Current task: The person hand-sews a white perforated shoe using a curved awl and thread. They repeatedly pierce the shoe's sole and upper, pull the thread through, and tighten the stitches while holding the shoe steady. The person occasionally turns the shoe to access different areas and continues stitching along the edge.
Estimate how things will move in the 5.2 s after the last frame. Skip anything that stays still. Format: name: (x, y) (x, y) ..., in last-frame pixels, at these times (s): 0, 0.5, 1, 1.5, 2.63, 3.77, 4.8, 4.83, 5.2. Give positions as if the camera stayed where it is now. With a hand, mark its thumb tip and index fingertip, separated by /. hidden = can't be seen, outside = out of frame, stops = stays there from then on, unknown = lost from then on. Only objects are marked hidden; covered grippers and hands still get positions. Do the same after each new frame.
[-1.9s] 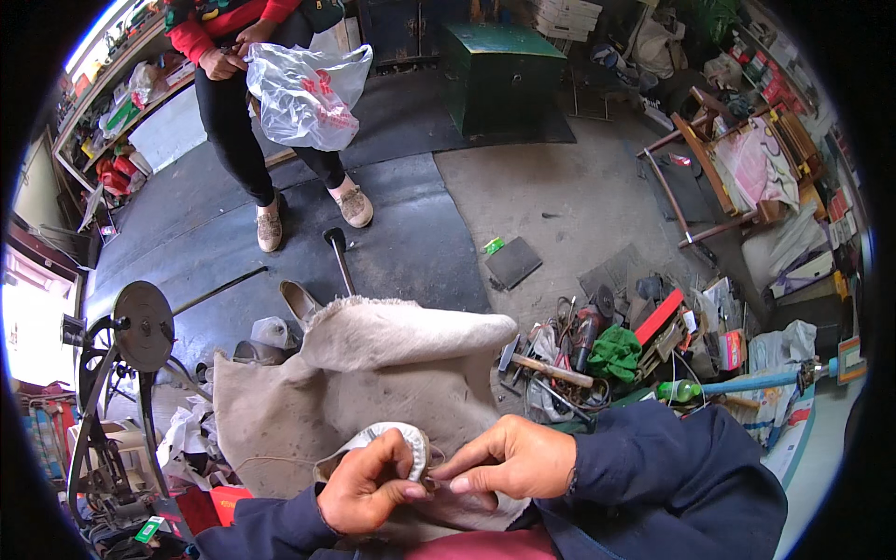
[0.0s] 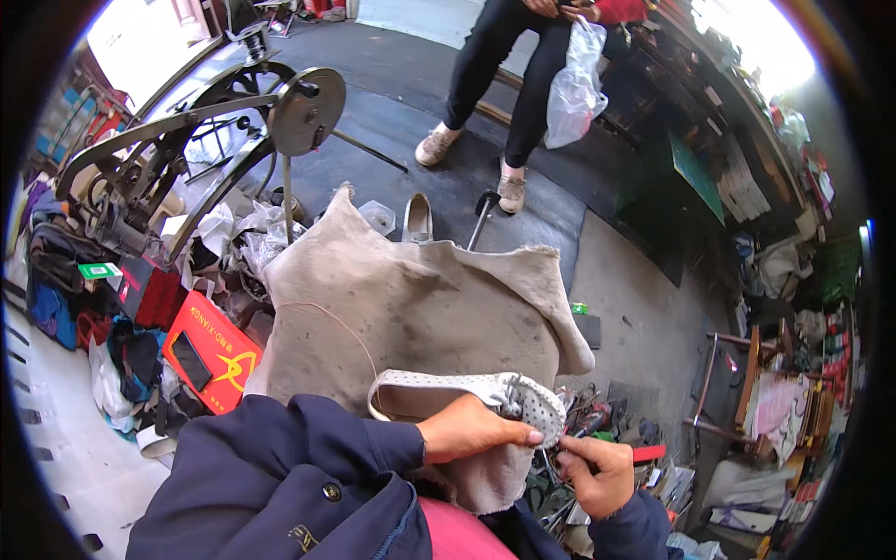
curved awl: (557, 455) (553, 448) (564, 431) (570, 430) (568, 428) (564, 442) stops
tan sewing thread: (350, 330) (350, 330) (350, 330) (353, 311) (370, 310) (377, 352) (362, 370) stops
left hand: (541, 441)/(544, 418) (533, 434)/(527, 419) (485, 403)/(512, 394) (413, 408)/(417, 394) (344, 345)/(373, 324) (417, 398)/(420, 393) (502, 410)/(523, 398) (501, 406)/(523, 398) (505, 399)/(531, 392)
right hand: (569, 455)/(562, 443) (555, 440)/(551, 430) (575, 428)/(572, 422) (576, 416)/(571, 409) (576, 414)/(569, 406) (571, 428)/(559, 415) (561, 428)/(556, 417) (561, 429)/(556, 417) (560, 419)/(555, 408)

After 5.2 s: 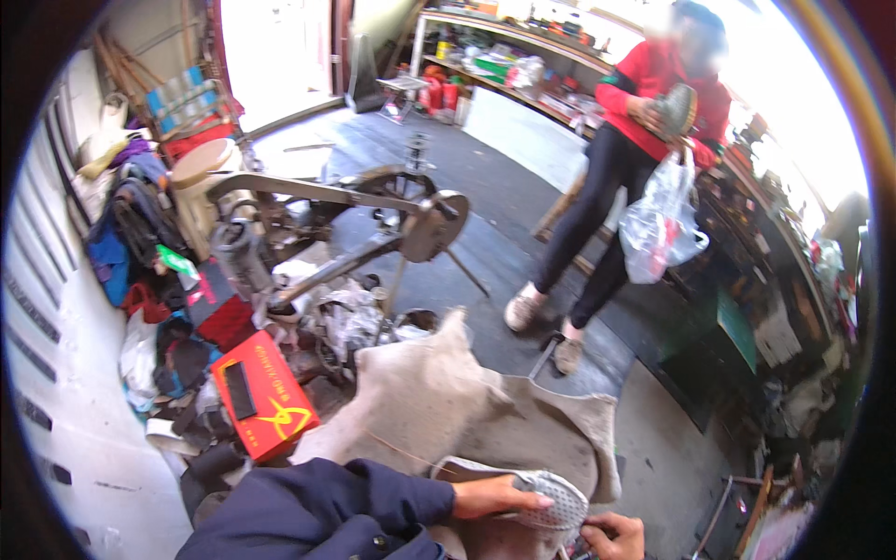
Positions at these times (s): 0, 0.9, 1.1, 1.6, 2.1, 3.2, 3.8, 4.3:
white perforated shoe: (515, 496) (524, 486) (523, 485) (522, 482) (527, 484) (554, 497) (559, 509) (557, 504)
curved awl: (577, 546) hidden hidden (580, 525) (631, 555) (594, 516) (564, 542) (559, 533)
tan sewing thread: (403, 451) hidden hidden hidden hidden (361, 399) (486, 419) (486, 419)
left hand: (547, 504)/(566, 503) (549, 468)/(553, 482) (544, 465)/(548, 481) (532, 464)/(534, 476) (535, 450)/(546, 466) (352, 327)/(351, 337) (579, 529)/(584, 497) (565, 516)/(572, 499)
right hand: (582, 528)/(580, 520) (568, 517)/(577, 509) (567, 510)/(577, 505) (563, 522)/(578, 530) (660, 554)/(638, 556) (573, 516)/(583, 514) (553, 547)/(553, 544) (556, 547)/(545, 553)

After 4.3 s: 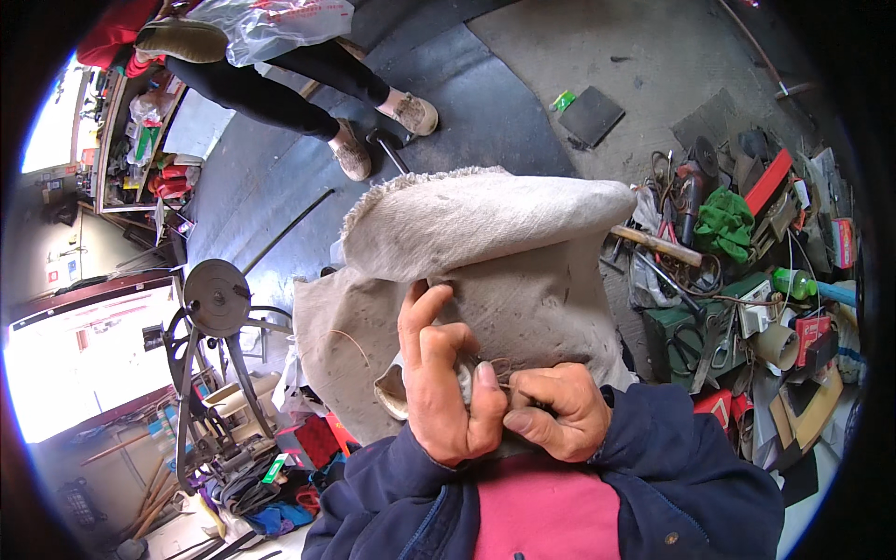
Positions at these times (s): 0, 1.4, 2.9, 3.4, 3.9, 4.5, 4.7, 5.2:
white perforated shoe: (441, 385) (404, 403) (386, 410) (395, 397) (441, 376) (440, 373) (436, 380) (422, 404)
curved awl: (510, 389) (580, 366) (617, 337) (597, 369) (586, 340) (567, 354) (560, 359) (533, 390)
tan sewing thread: (353, 344) (349, 355) (340, 368) (335, 368) (353, 351) (399, 380) (387, 395) (368, 402)
left hand: (485, 370)/(467, 343) (512, 388)/(524, 370) (466, 361)/(469, 356) (494, 364)/(482, 353) (411, 403)/(386, 373) (381, 406)/(378, 400) (339, 428)/(352, 430) (286, 414)/(301, 425)
right hand: (505, 427)/(523, 423) (568, 380)/(567, 335) (585, 337)/(563, 333) (589, 352)/(582, 363) (538, 346)/(560, 343) (527, 362)/(554, 354) (514, 371)/(541, 363) (474, 413)/(506, 396)

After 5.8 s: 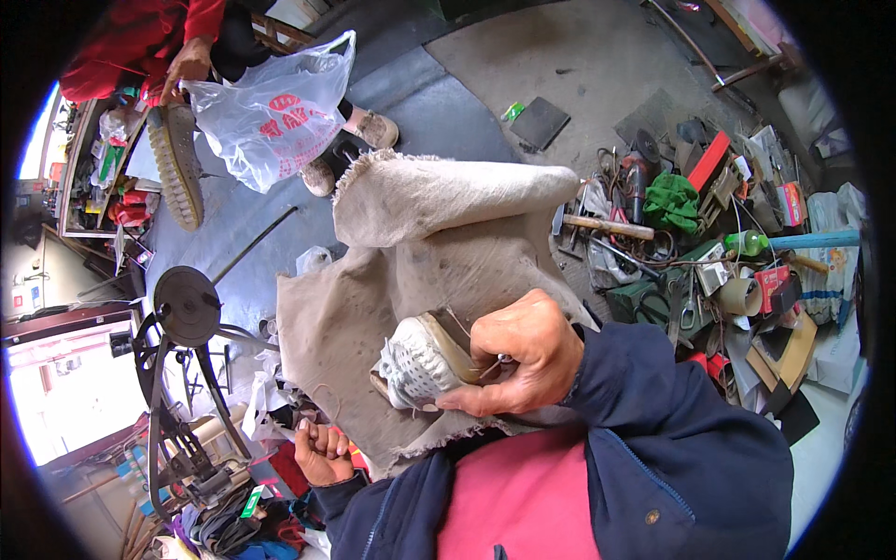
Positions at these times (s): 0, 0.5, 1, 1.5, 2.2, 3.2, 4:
white perforated shoe: (423, 361) (419, 360) (417, 367) (394, 376) (383, 372) (383, 367) (400, 362)
curved awl: (479, 343) (506, 331) (519, 313) (458, 353) (467, 265) (425, 385) (444, 334)
tan sewing thread: (333, 403) (367, 409) (351, 443) (380, 397) (400, 334) stops
left hand: (300, 421)/(310, 439) (320, 428)/(334, 444) (369, 422)/(334, 412) (429, 403)/(381, 346) (371, 374)/(351, 343) (386, 377)/(362, 352) (433, 362)/(414, 333)
right hand: (453, 403)/(499, 368) (469, 372)/(511, 346) (476, 332)/(508, 341) (428, 351)/(424, 369) (461, 287)/(431, 252) (440, 398)/(385, 369) (474, 356)/(423, 344)

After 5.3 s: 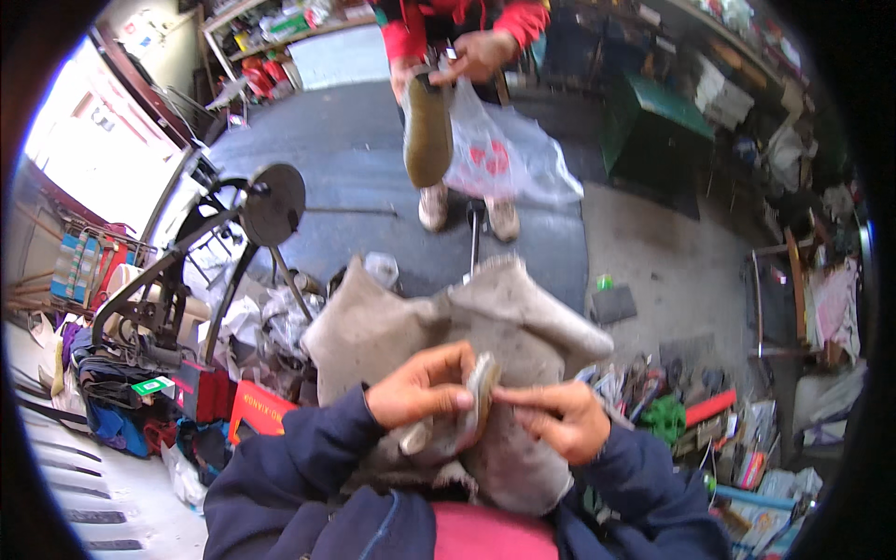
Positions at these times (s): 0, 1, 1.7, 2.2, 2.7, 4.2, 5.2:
white perforated shoe: (465, 409) (477, 407) (482, 419) (495, 415) (504, 400) (487, 462) (513, 421)
curved awl: hidden (534, 401) (578, 421) (582, 427) (578, 394) (569, 451) hidden
left hand: (474, 401)/(470, 388) (519, 405)/(527, 380) (464, 416)/(447, 403) (491, 494)/(516, 428) (511, 455)/(531, 383) (491, 499)/(534, 456) (515, 453)/(536, 434)
right hand: (521, 421)/(497, 395) (535, 407)/(516, 396) (572, 415)/(558, 399) (587, 407)/(575, 391) (588, 397)/(572, 377) (574, 461)/(563, 446) (570, 414)/(564, 414)

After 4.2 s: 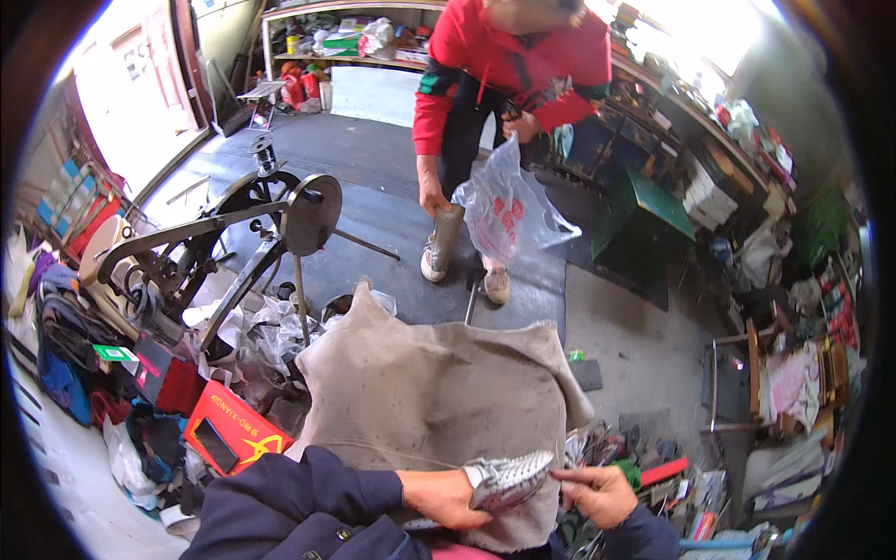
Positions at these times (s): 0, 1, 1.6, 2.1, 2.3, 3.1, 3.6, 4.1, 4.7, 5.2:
white perforated shoe: (493, 484) (514, 452) (518, 457) (515, 430) (509, 432) stops
curved awl: (560, 480) hidden hidden (583, 441) (579, 449) (575, 452) (575, 454) (575, 450) (573, 452) (571, 456)
tan sewing thread: (399, 454) (399, 454) (399, 454) (408, 456) (412, 457) (428, 461) hidden hidden hidden hidden
left hand: (496, 518)/(536, 479) (517, 478)/(534, 463) (505, 492)/(542, 460) (506, 472)/(540, 435) (485, 476)/(506, 450) (450, 431)/(446, 438) (497, 420)/(523, 418) (520, 432)/(542, 421) (528, 436)/(542, 433) (514, 414)/(531, 417)
right hand: (566, 489)/(554, 477) (560, 450)/(554, 452) (558, 445)/(557, 449) (588, 439)/(577, 429) (580, 439)/(573, 429) (576, 440)/(570, 430) stops

